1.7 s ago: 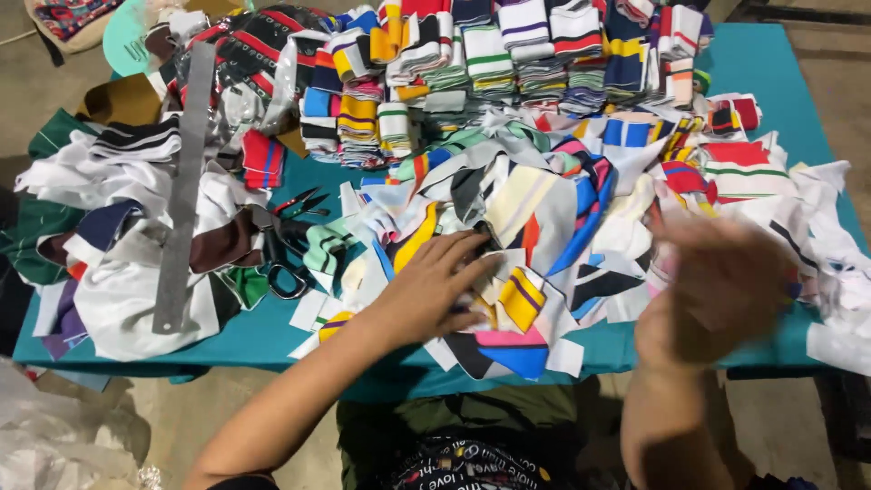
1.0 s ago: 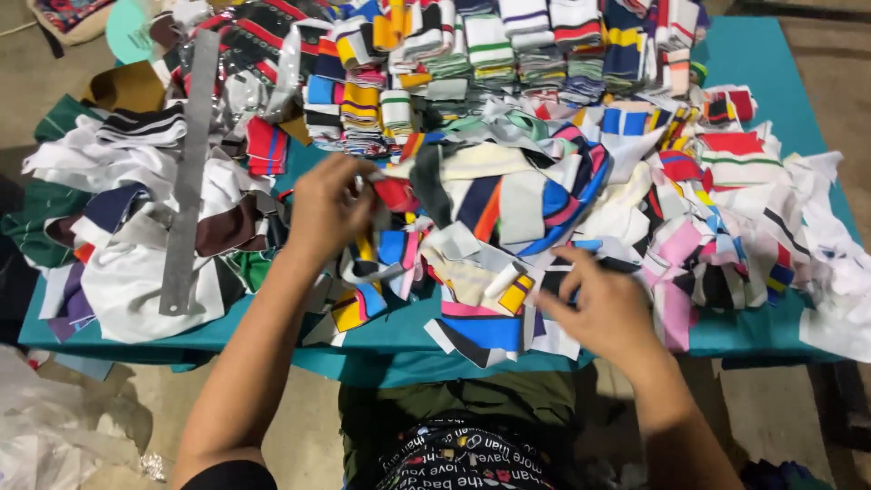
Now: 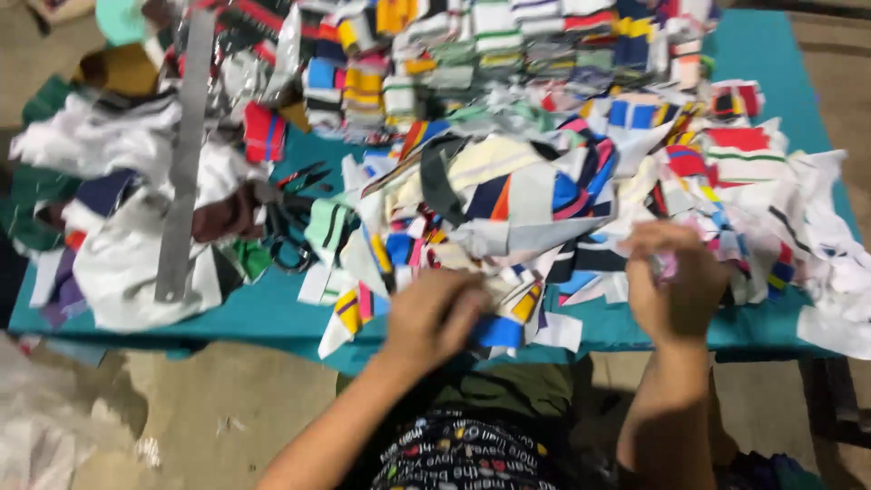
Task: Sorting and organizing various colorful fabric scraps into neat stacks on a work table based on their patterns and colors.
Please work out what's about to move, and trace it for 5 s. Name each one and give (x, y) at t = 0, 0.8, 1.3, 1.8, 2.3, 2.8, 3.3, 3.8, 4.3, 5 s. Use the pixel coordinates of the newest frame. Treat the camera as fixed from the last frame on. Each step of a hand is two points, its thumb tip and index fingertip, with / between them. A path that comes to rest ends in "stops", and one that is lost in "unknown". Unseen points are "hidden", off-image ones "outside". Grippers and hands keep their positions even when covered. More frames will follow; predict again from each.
cream strip with lavender stripe: (483, 161) (483, 161) (483, 161) (483, 161) (483, 161) (483, 161) (483, 161) (483, 161) (489, 176) (632, 131)
blue scrap with pink and black stripes: (498, 331) (594, 224) (591, 208) (594, 212) (592, 212) (594, 215) (555, 279) stops
white scrap with black band: (472, 332) (488, 331) (530, 313) hidden hidden hidden hidden hidden hidden hidden
left hand: (481, 296)/(479, 279) (570, 246)/(570, 232) (571, 214)/(577, 198) (569, 247)/(572, 217) (561, 236)/(565, 224) (560, 235)/(564, 219) (559, 222)/(560, 203) (483, 181)/(484, 173) (470, 183)/(479, 177) (464, 193)/(467, 177)
right hand: (645, 239)/(643, 238) (512, 312)/(540, 311) (585, 291)/(585, 272) (673, 198)/(707, 163) (703, 287)/(720, 294) (681, 308)/(690, 269) (658, 287)/(650, 308) (669, 278)/(694, 248) (499, 195)/(494, 163) (763, 115)/(756, 90)

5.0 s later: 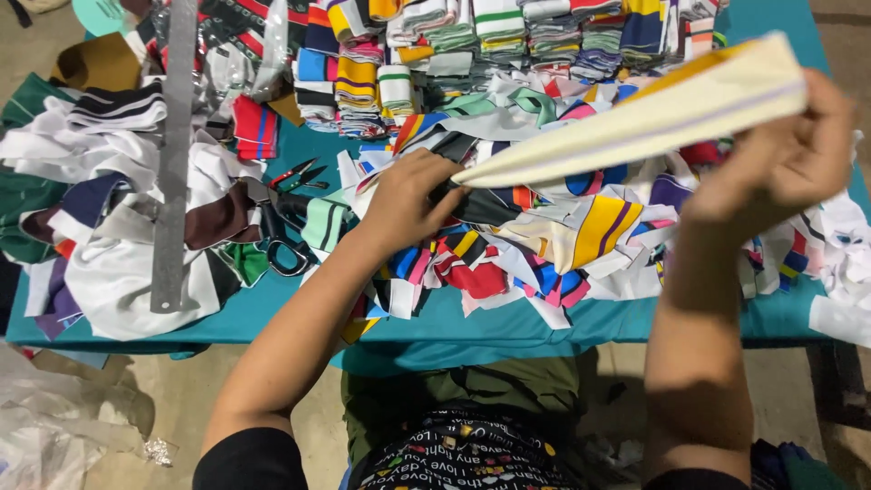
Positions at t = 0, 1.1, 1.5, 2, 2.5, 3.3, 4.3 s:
cream strip with lavender stripe: (640, 120) (508, 290) (492, 260) (509, 256) (511, 246) (520, 241) (506, 255)
yellow strip with purple stripes: (599, 229) (474, 280) (466, 278) (458, 245) (470, 233) (475, 232) (466, 278)
left hand: (464, 189)/(467, 172) (520, 289)/(526, 282) (485, 260)/(494, 270) (477, 265)/(486, 277) (470, 265)/(471, 283) (486, 269)/(493, 280) (537, 179)/(531, 173)
right hand: (785, 107)/(778, 79) (494, 376)/(485, 393) (558, 315)/(560, 297) (567, 238)/(571, 229) (668, 161)/(682, 106) (530, 280)/(525, 269) (530, 281)/(525, 281)

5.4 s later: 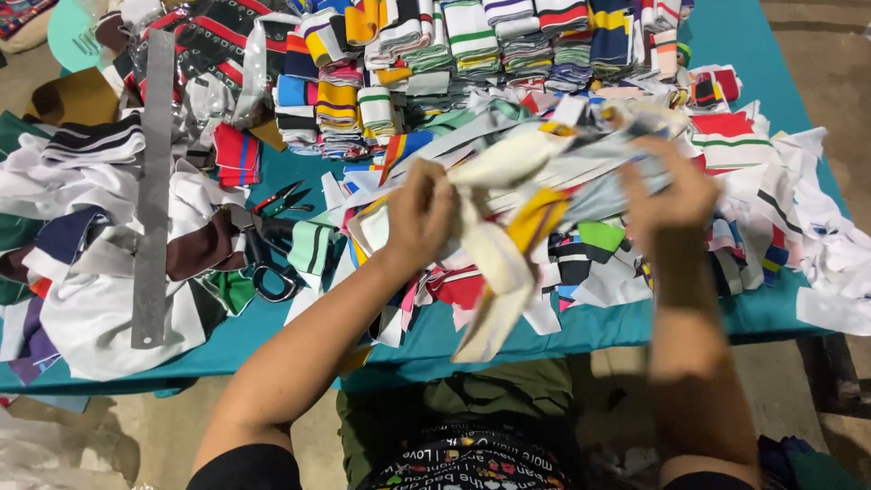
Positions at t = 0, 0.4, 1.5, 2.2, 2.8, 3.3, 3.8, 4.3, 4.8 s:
cream strip with lavender stripe: (493, 245) (470, 160) (514, 354) (509, 297) (514, 277) (531, 311) (555, 305) (522, 260) (502, 235)
yellow strip with purple stripes: (533, 220) (534, 238) (573, 240) (573, 240) (573, 240) (573, 240) (602, 270) (504, 189) (440, 164)
pale gray fabric strip: (612, 174) (664, 202) stops
left hand: (447, 184)/(444, 190) (442, 168)/(439, 158) (505, 344)/(542, 356) (507, 279)/(533, 248) (430, 184)/(420, 139) (522, 294)/(534, 294) (557, 441)/(546, 430) (461, 157)/(475, 193) (396, 134)/(390, 142)
right hand: (624, 163)/(631, 144) (686, 156)/(725, 122) (539, 325)/(522, 284) (514, 328)/(504, 277) (596, 399)/(577, 399) (557, 293)/(516, 283) (568, 229)/(541, 205) (470, 185)/(472, 195) (462, 204)/(451, 204)

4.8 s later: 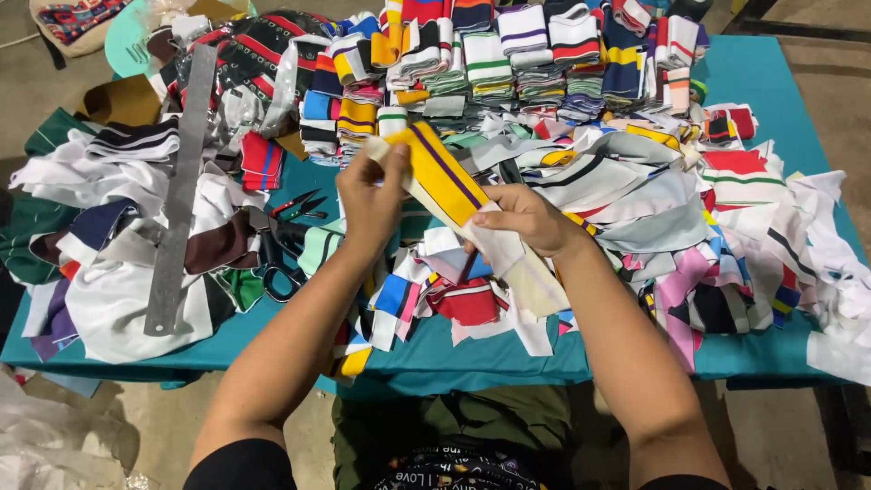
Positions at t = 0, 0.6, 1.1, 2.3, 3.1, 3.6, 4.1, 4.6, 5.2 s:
cream strip with lavender stripe: (504, 252) (521, 255) (498, 230) (502, 215) (446, 187) (474, 228) (473, 224) (459, 213) (462, 250)
yellow strip with purple stripes: (438, 174) (434, 187) hidden (400, 180) (395, 180) (382, 175) hidden hidden hidden
left hand: (409, 149)/(403, 156) (463, 220)/(483, 180) (448, 193)/(456, 154) (461, 206)/(470, 193) (394, 153)/(402, 140) (439, 189)/(455, 177) (434, 186)/(449, 170) (430, 181)/(445, 165) (424, 174)/(437, 160)
right hand: (467, 219)/(456, 218) (481, 203)/(471, 203) (481, 215)/(465, 204) (494, 207)/(487, 220) (474, 220)/(454, 221) (593, 231)/(591, 210) (521, 241)/(522, 211) (469, 243)/(483, 257) (474, 293)/(464, 286)

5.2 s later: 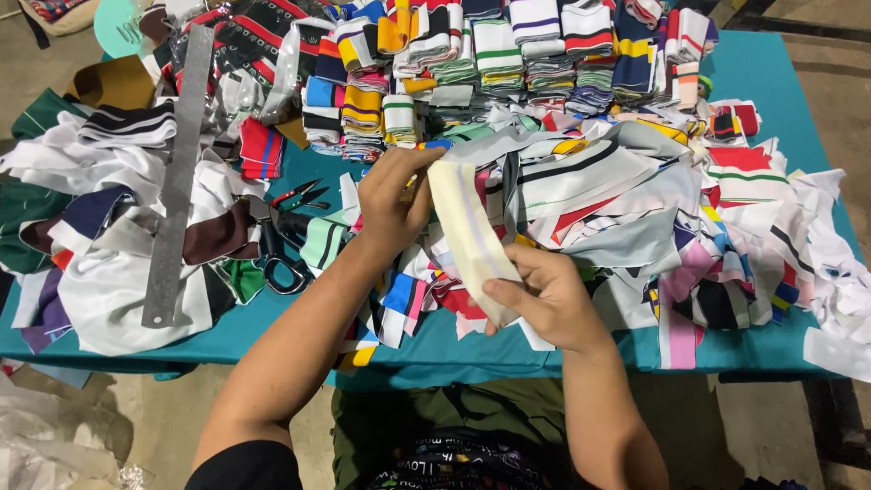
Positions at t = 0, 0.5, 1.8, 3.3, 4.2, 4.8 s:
cream strip with lavender stripe: (471, 242) (507, 234) (484, 199) (452, 201) (447, 198) (461, 223)
pale gray fabric strip: (626, 245) (626, 245) (586, 247) (606, 239) stops
left hand: (432, 164)/(446, 150) (482, 216)/(497, 180) (441, 179)/(451, 156) (419, 164)/(435, 148) (439, 175)/(457, 160) (461, 212)/(470, 183)
right hand: (483, 286)/(473, 278) (502, 223)/(493, 223) (592, 273)/(600, 251) (471, 244)/(472, 244) (501, 253)/(485, 236) (451, 252)/(452, 217)

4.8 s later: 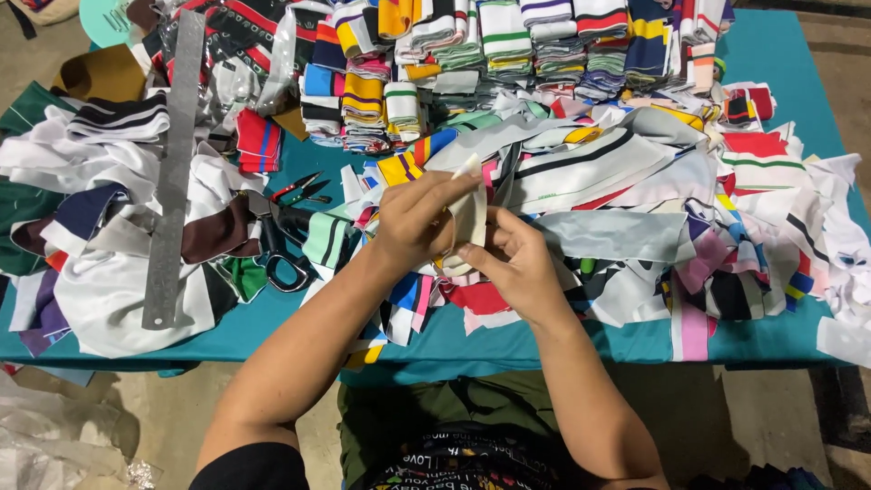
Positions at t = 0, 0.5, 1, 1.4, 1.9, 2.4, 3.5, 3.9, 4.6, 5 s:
cream strip with lavender stripe: (468, 218) (493, 234) (496, 238) (480, 229) (568, 189) (528, 200) (307, 125) hidden hidden hidden
yellow strip with purple stripes: (403, 166) (403, 166) (403, 166) (431, 177) (454, 186) (464, 198) (427, 185) (387, 185) stops
off-white fabric strip: hidden hidden hidden hidden hidden (552, 140) (519, 136) (522, 147) (512, 150) (502, 155)
left hand: (468, 207)/(478, 177) (460, 190)/(470, 174) (489, 210)/(509, 191) (442, 173)/(460, 153) (460, 168)/(453, 144) (464, 173)/(471, 154) (164, 60)/(160, 40) (496, 133)/(479, 146) (487, 156)/(480, 163) (467, 150)/(461, 146)
right hand: (457, 248)/(458, 211) (518, 229)/(504, 231) (505, 231)/(496, 199) (499, 277)/(491, 272) (701, 180)/(707, 169) (552, 162)/(556, 182) (527, 138)/(529, 140) (520, 152)/(521, 147) (517, 153)/(520, 150) (516, 161)/(521, 160)

